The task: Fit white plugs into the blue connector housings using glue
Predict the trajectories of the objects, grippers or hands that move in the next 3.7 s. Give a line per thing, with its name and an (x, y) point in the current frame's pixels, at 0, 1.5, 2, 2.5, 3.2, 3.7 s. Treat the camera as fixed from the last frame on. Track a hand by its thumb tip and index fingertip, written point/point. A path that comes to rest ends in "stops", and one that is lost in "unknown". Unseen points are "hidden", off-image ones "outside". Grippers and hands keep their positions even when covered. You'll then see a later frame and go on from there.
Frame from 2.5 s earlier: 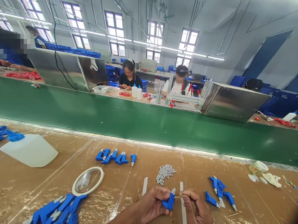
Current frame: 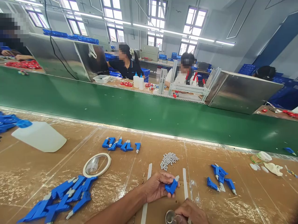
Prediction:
blue connector housing with white tip: (172, 186) (173, 187) (173, 186) (163, 166) (158, 155) (164, 164)
thin wooden glue stick: hidden (181, 183) (184, 185) (173, 216) hidden hidden
left hand: (174, 181)/(176, 187) (175, 181)/(176, 186) (175, 181)/(174, 186) (163, 160)/(166, 162) (158, 152)/(160, 151) (166, 159)/(168, 161)

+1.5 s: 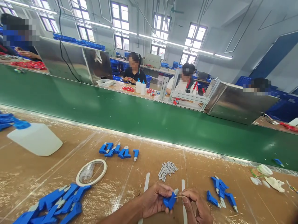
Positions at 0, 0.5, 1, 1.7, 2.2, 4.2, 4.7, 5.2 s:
blue connector housing with white tip: (170, 200) (171, 199) (161, 176) (156, 163) (162, 175) (168, 185) stops
thin wooden glue stick: (180, 197) (182, 199) outside hidden hidden hidden hidden hidden
left hand: (173, 193)/(174, 200) (173, 194)/(172, 200) (161, 170)/(164, 172) (156, 160)/(159, 160) (164, 169)/(167, 171) (169, 181)/(172, 186) stops

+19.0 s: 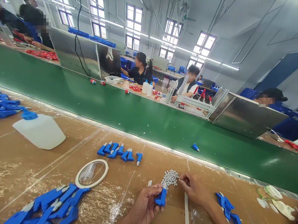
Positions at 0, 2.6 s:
right hand: (183, 181)/(181, 185) (185, 159)/(184, 163)

